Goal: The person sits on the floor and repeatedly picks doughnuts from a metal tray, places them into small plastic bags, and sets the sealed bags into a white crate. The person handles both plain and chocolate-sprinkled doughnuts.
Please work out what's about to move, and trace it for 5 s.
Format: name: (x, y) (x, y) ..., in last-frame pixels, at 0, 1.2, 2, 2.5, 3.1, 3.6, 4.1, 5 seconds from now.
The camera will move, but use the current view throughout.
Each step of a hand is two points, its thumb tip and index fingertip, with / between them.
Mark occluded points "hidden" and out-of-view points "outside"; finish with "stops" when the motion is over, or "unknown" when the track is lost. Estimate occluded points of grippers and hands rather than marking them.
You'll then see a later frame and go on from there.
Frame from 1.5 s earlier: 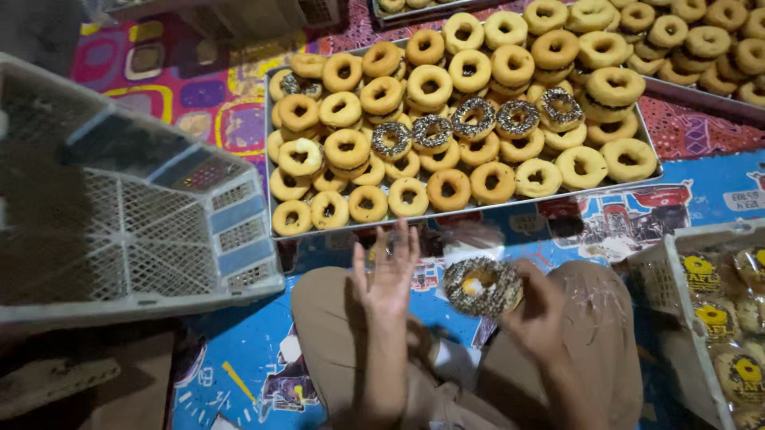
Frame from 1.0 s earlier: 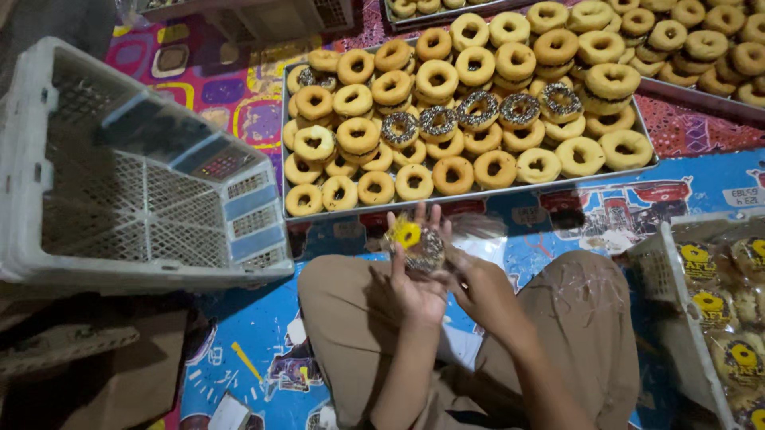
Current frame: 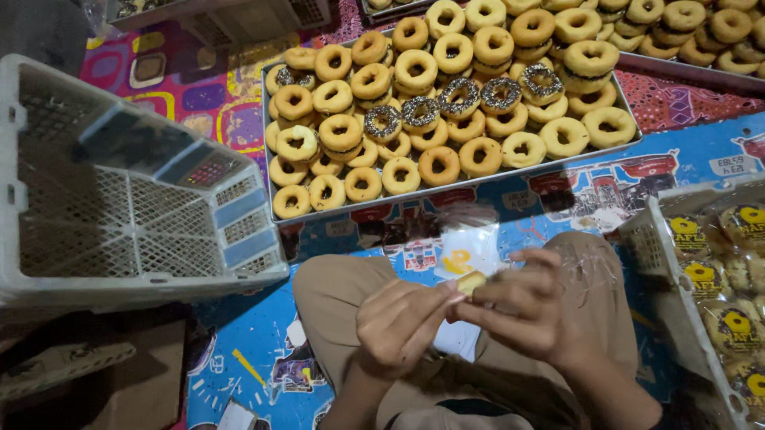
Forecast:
chocolate-sprinkled doughnut: (471, 284) (372, 293) (401, 251) (409, 254) stops
chocolate-sprinkled doughnut: (592, 57) (592, 57) (592, 57) (592, 57) (599, 56) (487, 209) (400, 248) (458, 293)
clear plastic bag with yellow logo: (469, 285) (371, 286) (401, 251) (409, 254) stops
clear plastic bag with yellow logo: hidden hidden (456, 256) (478, 241) (395, 241) (406, 241) (391, 243) (454, 295)
left hand: (453, 304)/(452, 286) (352, 251)/(352, 257) (385, 245)/(380, 246) (487, 252)/(498, 247) (376, 236)/(381, 228) (376, 235)/(391, 221) (387, 245)/(385, 218) (447, 325)/(448, 309)
right hand: (465, 314)/(463, 304) (381, 255)/(377, 251) (464, 249)/(472, 241) (487, 267)/(480, 254) (572, 67)/(612, 55) (492, 241)/(504, 202) (428, 287)/(424, 249) (482, 298)/(481, 288)

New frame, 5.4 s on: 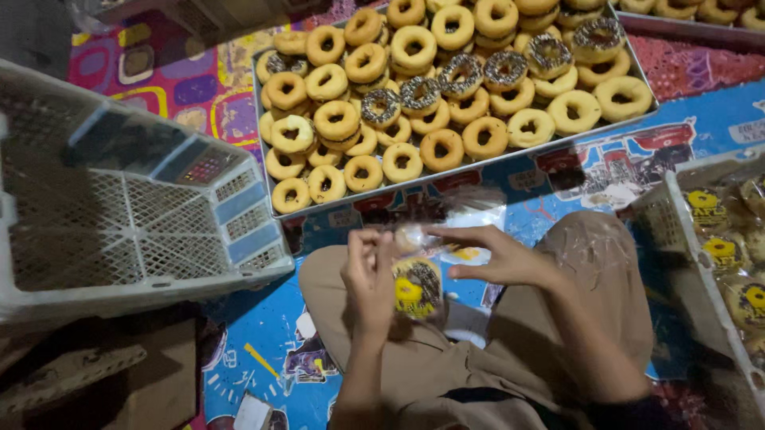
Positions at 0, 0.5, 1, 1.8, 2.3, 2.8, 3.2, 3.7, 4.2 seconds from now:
chocolate-sprinkled doughnut: (415, 288) (388, 283) (413, 236) stops
chocolate-sprinkled doughnut: (598, 37) (598, 37) (598, 37) (598, 37) (577, 127) (422, 231) (395, 241) (488, 325) (472, 293)
clear plastic bag with yellow logo: (414, 279) (388, 284) (412, 236) stops
clear plastic bag with yellow logo: hidden hidden (469, 244) (380, 230) (392, 217) (409, 225) (384, 238) (488, 326) (475, 295)
left hand: (387, 238)/(384, 236) (374, 286)/(369, 291) (417, 241)/(409, 224) (357, 218)/(364, 211) (362, 211)/(375, 193) (379, 230)/(387, 188) (412, 248)/(406, 199) (464, 278)/(468, 269) (470, 328)/(466, 308)
right hand: (465, 277)/(449, 238) (432, 275)/(429, 282) (472, 236)/(473, 239) (584, 83)/(628, 69) (586, 144)/(604, 119) (441, 262)/(451, 226) (460, 286)/(439, 243) (507, 285)/(504, 257) (485, 327)/(483, 324)

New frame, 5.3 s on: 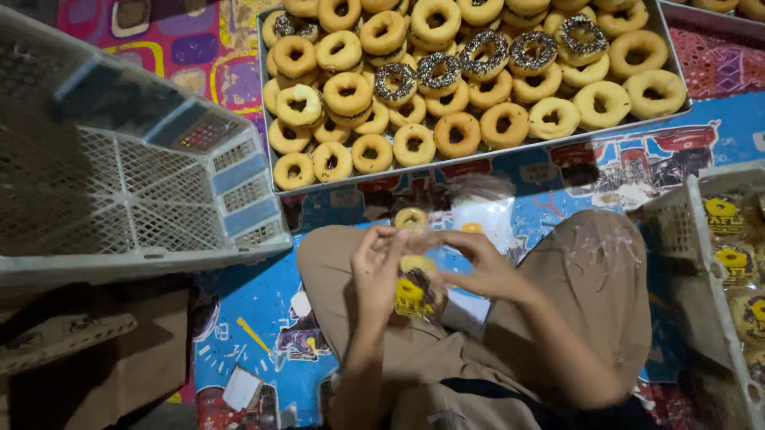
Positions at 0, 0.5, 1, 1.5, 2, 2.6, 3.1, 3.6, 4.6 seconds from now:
chocolate-sprinkled doughnut: (417, 284) (387, 260) (415, 206) (424, 216) stops
chocolate-sprinkled doughnut: (581, 37) (581, 37) (581, 37) (581, 37) (581, 37) (503, 200) (449, 217) (485, 240) (498, 276)
clear plastic bag with yellow logo: (415, 284) (387, 262) (415, 205) (424, 216) stops
clear plastic bag with yellow logo: hidden hidden (471, 228) (491, 215) (436, 187) (413, 195) (442, 216) (479, 242) (491, 277)
left hand: (397, 230)/(399, 231) (367, 268)/(360, 273) (414, 220)/(408, 207) (503, 221)/(498, 209) (397, 173)/(417, 167) (370, 183)/(394, 166) (426, 220)/(386, 201) (480, 286)/(469, 286) (474, 312)/(461, 311)
right hand: (435, 269)/(434, 240) (437, 258)/(438, 262) (480, 219)/(481, 215) (504, 246)/(499, 240) (499, 191)/(502, 151) (512, 223)/(532, 181) (468, 233)/(470, 219) (497, 287)/(493, 266) (494, 319)/(478, 310)

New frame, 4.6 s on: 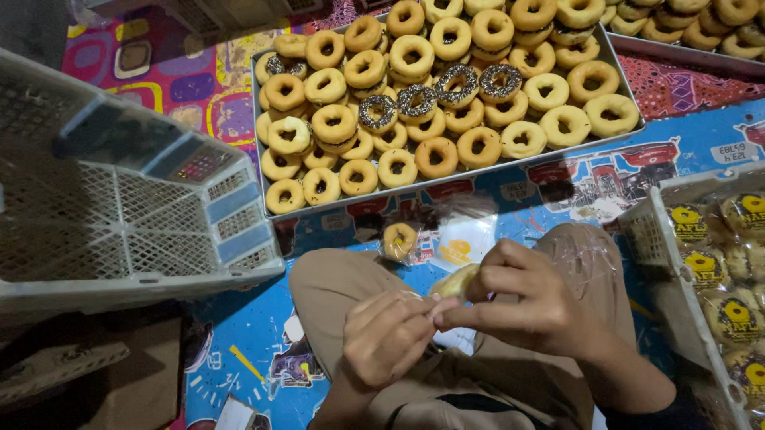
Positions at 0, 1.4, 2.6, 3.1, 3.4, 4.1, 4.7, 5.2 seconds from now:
chocolate-sprinkled doughnut: hidden hidden (427, 232) (404, 247) (447, 241) outside hidden hidden
chocolate-sprinkled doughnut: (458, 283) (448, 267) outside (729, 238) (764, 242) (764, 242) (764, 242) hidden
clear plastic bag with yellow logo: hidden hidden (427, 232) (404, 247) (447, 241) outside hidden hidden
clear plastic bag with yellow logo: (454, 285) (448, 268) outside (728, 238) (764, 242) (764, 242) (764, 242) hidden
left hand: (441, 319)/(428, 318) (400, 252)/(385, 220) (464, 277)/(470, 224) (403, 261)/(413, 223) (445, 259)/(440, 204) (448, 258)/(441, 240) (426, 307)/(412, 280) (443, 254)/(434, 237)
right hand: (462, 325)/(445, 316) (436, 275)/(448, 250) (763, 301)/outside (705, 256)/outside (764, 245)/outside (736, 300)/outside (466, 241)/(475, 223) (473, 258)/(466, 256)

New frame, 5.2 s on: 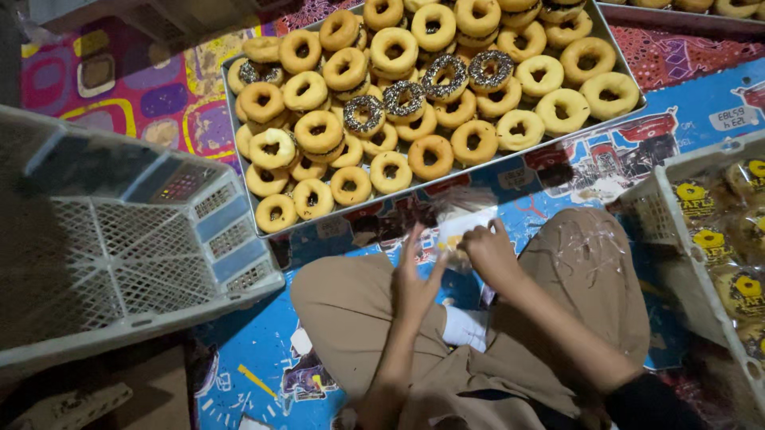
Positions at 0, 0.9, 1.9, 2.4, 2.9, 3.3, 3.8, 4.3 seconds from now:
chocolate-sprinkled doughnut: (490, 69) (492, 72) (407, 285) (430, 297) (465, 297) (406, 333) (376, 303) (401, 241)
clear plastic bag with yellow logo: (458, 242) (341, 237) (377, 271) (427, 298) (465, 302) (408, 333) (376, 304) (401, 241)
left hand: (442, 257)/(431, 240) (314, 243)/(328, 226) (369, 277)/(330, 231) (395, 281)/(381, 256) (466, 340)/(458, 333) (387, 324)/(391, 326) (362, 300)/(347, 298) (390, 239)/(385, 235)
right hand: (472, 254)/(465, 252) (488, 99)/(516, 34) (420, 296)/(465, 214) (438, 321)/(420, 280) (473, 345)/(468, 329) (542, 223)/(538, 199) (398, 301)/(400, 309) (460, 236)/(463, 233)

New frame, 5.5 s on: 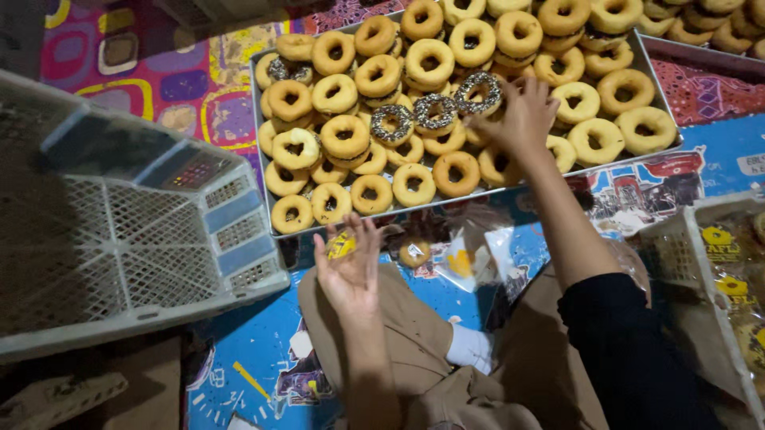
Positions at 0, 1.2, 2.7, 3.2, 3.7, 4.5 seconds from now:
chocolate-sprinkled doughnut: (478, 94) (464, 350) (508, 393) (390, 287) (361, 288) (409, 254)
clear plastic bag with yellow logo: (343, 246) (439, 309) (465, 338) (384, 274) (359, 287) (404, 255)
left hand: (315, 240)/(330, 231) (401, 275)/(414, 254) (460, 370)/(456, 369) (366, 254)/(360, 261) (346, 306)/(334, 312) (391, 242)/(383, 252)
right hand: (469, 120)/(509, 76) (458, 343)/(454, 329) (549, 279)/(536, 256) (402, 251)/(408, 251) (391, 290)/(391, 294) (397, 254)/(430, 234)

